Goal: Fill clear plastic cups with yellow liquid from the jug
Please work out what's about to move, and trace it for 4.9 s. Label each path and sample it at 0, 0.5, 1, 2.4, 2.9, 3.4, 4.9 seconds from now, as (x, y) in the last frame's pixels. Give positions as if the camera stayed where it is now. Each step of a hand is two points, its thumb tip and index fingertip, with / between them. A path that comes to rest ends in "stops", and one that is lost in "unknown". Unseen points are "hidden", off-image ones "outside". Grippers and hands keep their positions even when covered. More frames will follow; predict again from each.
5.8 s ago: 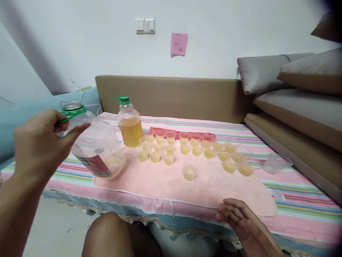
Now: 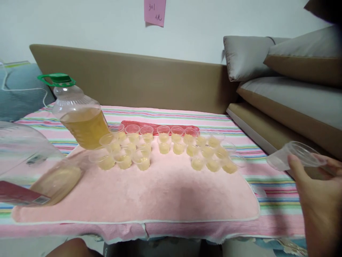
clear plastic cup: hidden hidden hidden hidden (159, 163) (168, 180) (167, 178)
stack of empty clear plastic cups: hidden (211, 173) (183, 178) (179, 177) (192, 179) (274, 153) (253, 159)

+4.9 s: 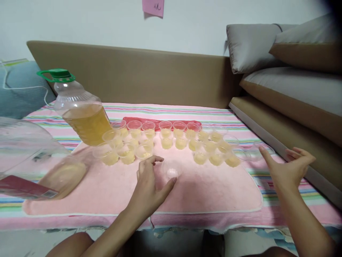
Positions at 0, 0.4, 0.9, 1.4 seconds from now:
left hand: (172, 177)/(162, 161) (169, 173)/(161, 169) (74, 232)/(83, 241) outside
right hand: (258, 149)/(292, 150) (274, 150)/(307, 148) outside outside

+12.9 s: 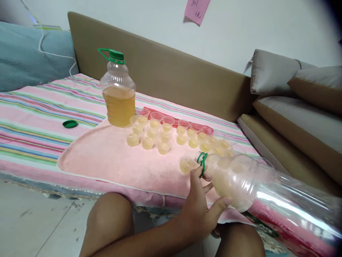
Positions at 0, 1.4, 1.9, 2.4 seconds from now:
nearly empty clear jug with green handle: (273, 200) (228, 200) hidden hidden
left hand: (231, 200)/(209, 172) (207, 149)/(186, 159) unknown

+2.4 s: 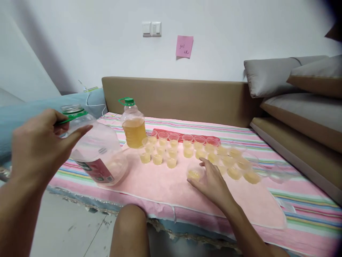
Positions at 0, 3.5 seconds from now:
clear plastic cup: (195, 173) (202, 162)
stack of empty clear plastic cups: (282, 174) (302, 170)
right hand: (192, 177)/(199, 160) (288, 165)/(333, 170)

